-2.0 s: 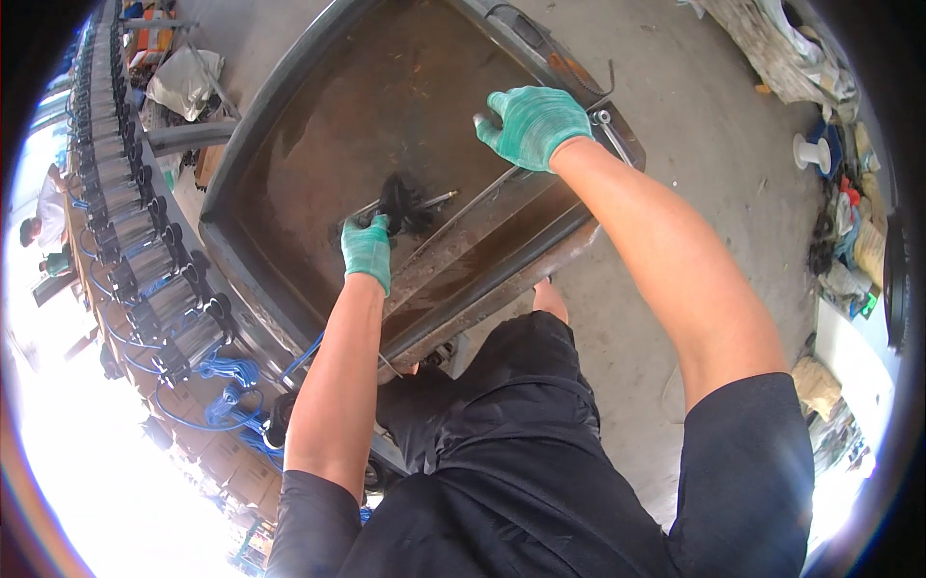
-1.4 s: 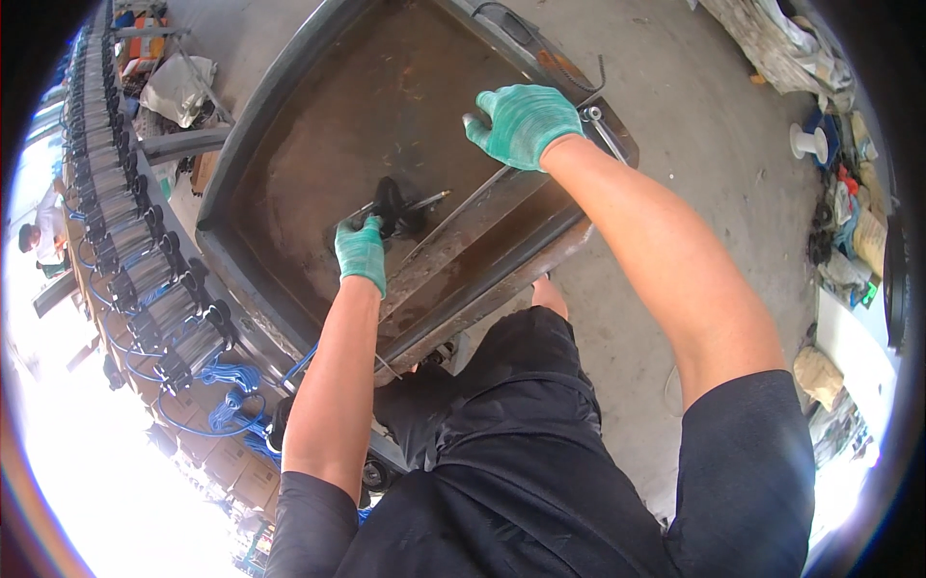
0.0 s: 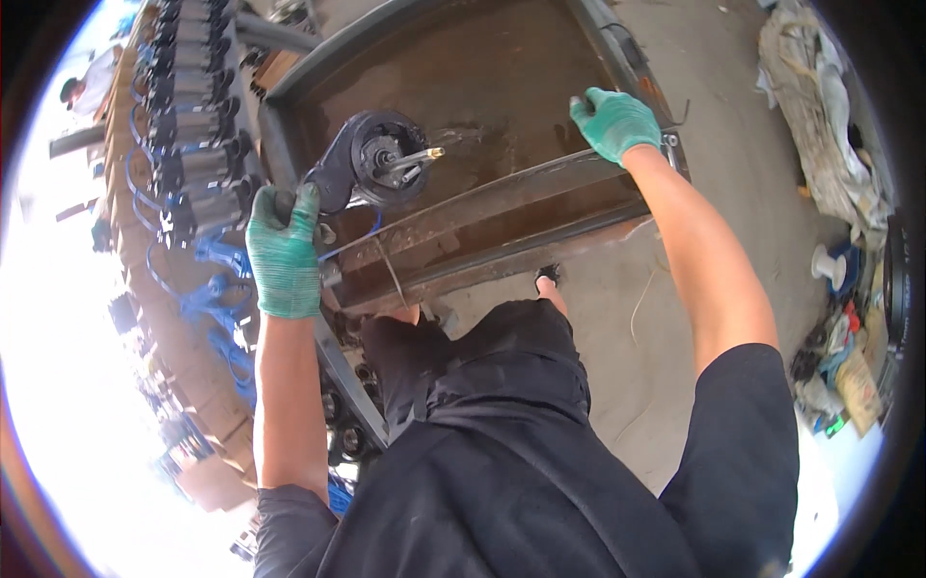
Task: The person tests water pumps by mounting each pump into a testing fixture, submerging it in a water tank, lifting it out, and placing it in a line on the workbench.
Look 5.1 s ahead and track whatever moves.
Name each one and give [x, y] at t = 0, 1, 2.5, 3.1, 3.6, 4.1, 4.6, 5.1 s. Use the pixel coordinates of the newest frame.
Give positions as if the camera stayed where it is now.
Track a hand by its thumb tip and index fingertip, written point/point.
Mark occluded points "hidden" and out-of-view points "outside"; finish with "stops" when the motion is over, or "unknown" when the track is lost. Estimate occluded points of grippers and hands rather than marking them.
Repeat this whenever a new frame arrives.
steel and black water pump with blue cable: [369, 162] [370, 298] [369, 313] [367, 312] [363, 311] stops
metal air fitting tube with brass tip: [420, 156] [544, 238] hidden hidden hidden hidden hidden hidden
metal T-handle rod: hidden [327, 298] [367, 287] [369, 285] [373, 282] [370, 286] [368, 287] [325, 276]
left hand: [312, 189]/[300, 208] [466, 268]/[452, 268] [359, 297]/[348, 279] [344, 284]/[354, 276] [349, 283]/[357, 279] [344, 288]/[354, 279] [340, 292]/[352, 288] [315, 270]/[330, 277]
right hand: [575, 99]/[589, 106] [583, 94]/[601, 102] [440, 239]/[450, 222] stops

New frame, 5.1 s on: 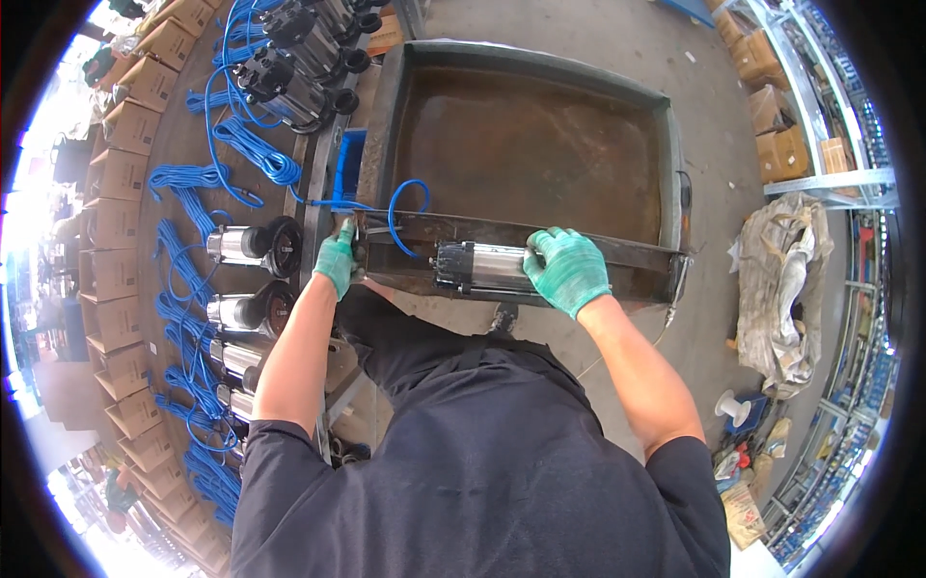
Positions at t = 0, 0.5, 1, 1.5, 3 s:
steel and black water pump with blue cable: [495, 267] [581, 319] stops
left hand: [349, 219]/[358, 235] [421, 260]/[402, 249] [564, 409]/[561, 395] [568, 514]/[604, 558] [743, 427]/[821, 431]
right hand: [534, 253]/[539, 247] [553, 252]/[557, 246] unknown

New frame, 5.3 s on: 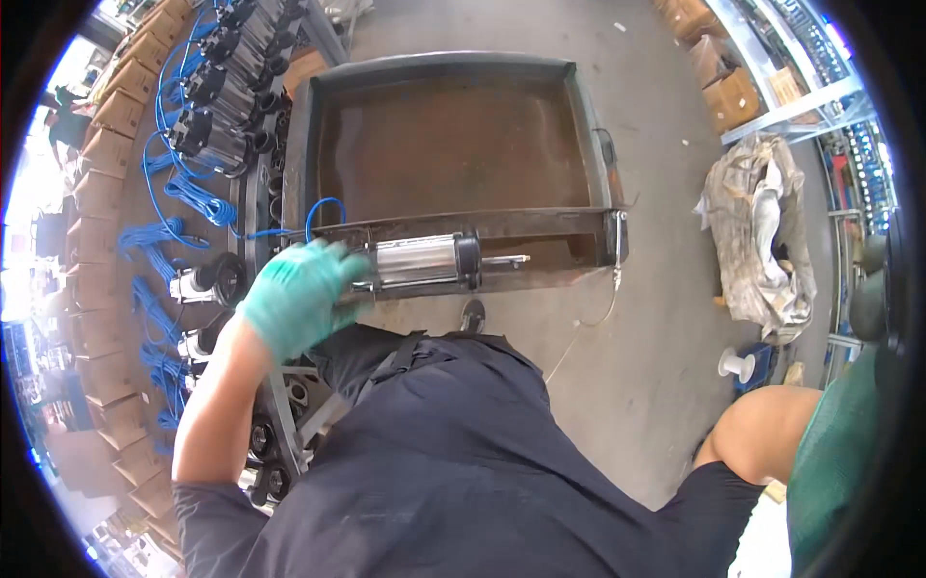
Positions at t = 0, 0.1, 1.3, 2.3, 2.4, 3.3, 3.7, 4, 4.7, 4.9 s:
steel and black water pump with blue cable: [417, 260] [424, 258] [427, 260] [427, 260] [427, 260] [430, 260] [431, 259] [438, 262] [496, 247] [517, 244]
metal air fitting tube with brass tip: [505, 260] [505, 260] [499, 264] [503, 260] [504, 261] [517, 255] [617, 245] stops
left hand: [367, 303]/[366, 265] [372, 284]/[373, 240] [411, 290]/[410, 236] [410, 290]/[410, 236] [411, 290]/[410, 236] [410, 290]/[411, 234] [413, 289]/[412, 235] [414, 292]/[415, 236] [381, 245]/[377, 235] [420, 242]/[406, 225]

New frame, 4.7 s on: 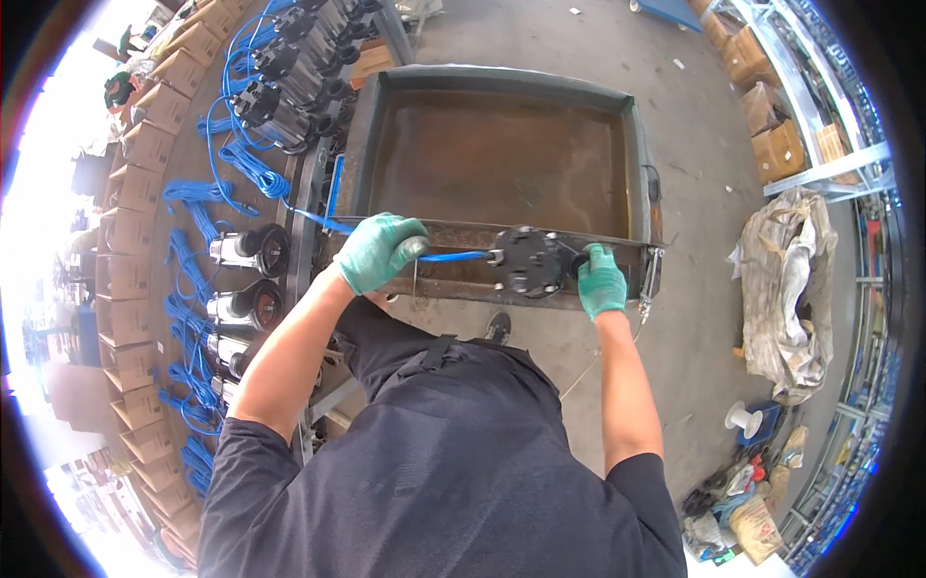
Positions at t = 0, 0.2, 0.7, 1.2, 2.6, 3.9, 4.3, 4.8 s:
steel and black water pump with blue cable: [535, 262] [555, 262] [555, 263] [508, 260] [509, 259] [252, 194] stops
left hand: [428, 242]/[424, 231] [465, 245]/[454, 227] [500, 250]/[503, 212] [422, 244]/[408, 242] [280, 193]/[287, 168] [210, 185]/[209, 185] [259, 169]/[255, 158] [412, 194]/[402, 208]
right hand: [587, 263]/[588, 247] [581, 268]/[584, 253] [583, 271]/[584, 256] [579, 268]/[580, 249] [583, 294]/[582, 266] [261, 176]/[281, 172] [360, 152]/[369, 150] [569, 227]/[576, 231]

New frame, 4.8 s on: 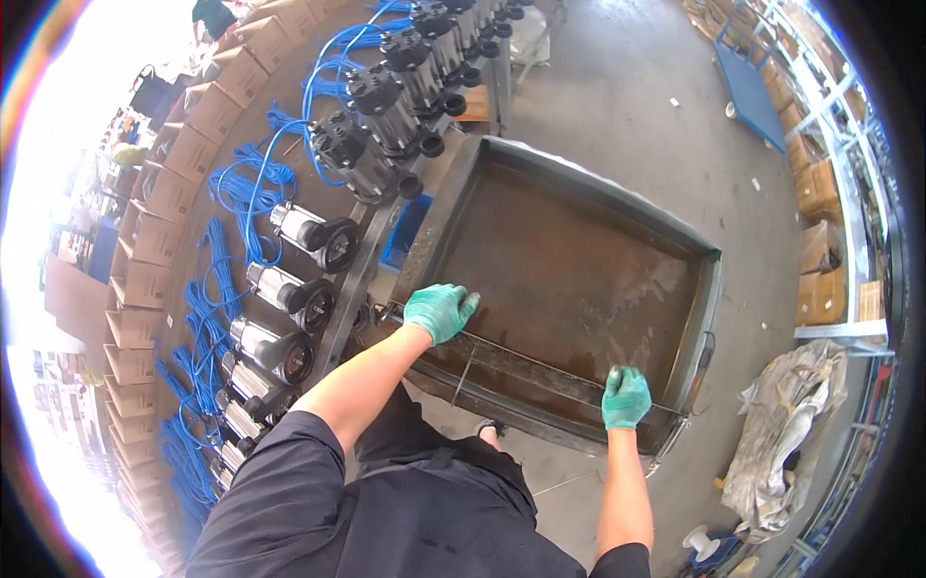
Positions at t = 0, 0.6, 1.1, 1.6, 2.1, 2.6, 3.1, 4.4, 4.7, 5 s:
steel and black water pump with blue cable: [354, 159] [354, 159] [354, 159] [354, 159] [354, 159] [354, 159] [354, 159] [372, 148] [411, 129] [466, 122]
metal water tank cart: [557, 296] [561, 275] [574, 226] [582, 178] [592, 171] [597, 173] [594, 173] [601, 168] stops
left hand: [477, 295]/[461, 300] [479, 254]/[462, 267] [503, 195]/[485, 206] [527, 141]/[509, 147] [535, 127]/[517, 134] [532, 125]/[516, 137] [538, 142]/[525, 155] [338, 111]/[364, 142] [364, 84]/[389, 126] [387, 26]/[427, 78]
right hand: [614, 369]/[618, 373] [626, 324]/[627, 330] [648, 257]/[651, 265] [665, 193]/[670, 207] [669, 176]/[672, 190] [667, 179]/[669, 192] [668, 204]/[670, 215] [667, 197]/[670, 208] [656, 184]/[657, 189] [534, 180]/[529, 160]

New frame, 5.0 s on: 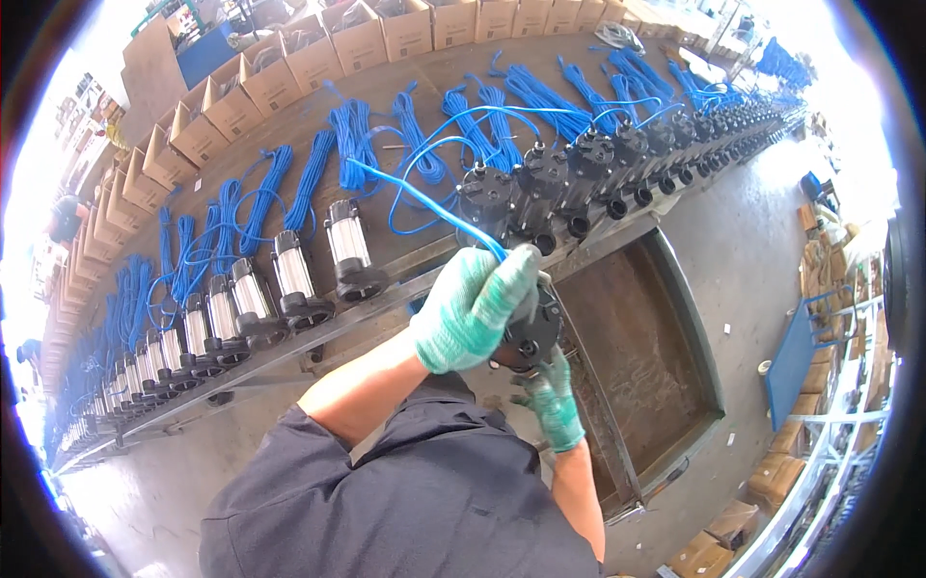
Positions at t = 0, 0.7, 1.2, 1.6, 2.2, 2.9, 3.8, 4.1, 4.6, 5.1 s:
steel and black water pump with blue cable: [527, 325] [564, 388] [565, 401] [562, 397] [557, 386] [557, 384] [557, 383] [556, 385] [562, 390] hidden
metal air fitting tube with brass tip: hidden hidden hidden [631, 510] [614, 509] [589, 459] [587, 449] [587, 453] [586, 452] hidden
left hand: [528, 250]/[517, 314] [564, 315]/[557, 338] [536, 327]/[516, 336] [539, 372]/[538, 338] [532, 374]/[537, 339] [532, 369]/[538, 333] [533, 369]/[539, 334] [530, 371]/[537, 333] [537, 374]/[540, 339] [666, 510]/[680, 512]
right hand: [543, 379]/[558, 349] [593, 451]/[598, 429] [599, 434]/[603, 429] [592, 460]/[599, 457] [595, 510]/[600, 520] [578, 458]/[582, 451] [593, 445]/[586, 444] [589, 450]/[574, 448] [599, 447]/[587, 440] [568, 450]/[561, 446]

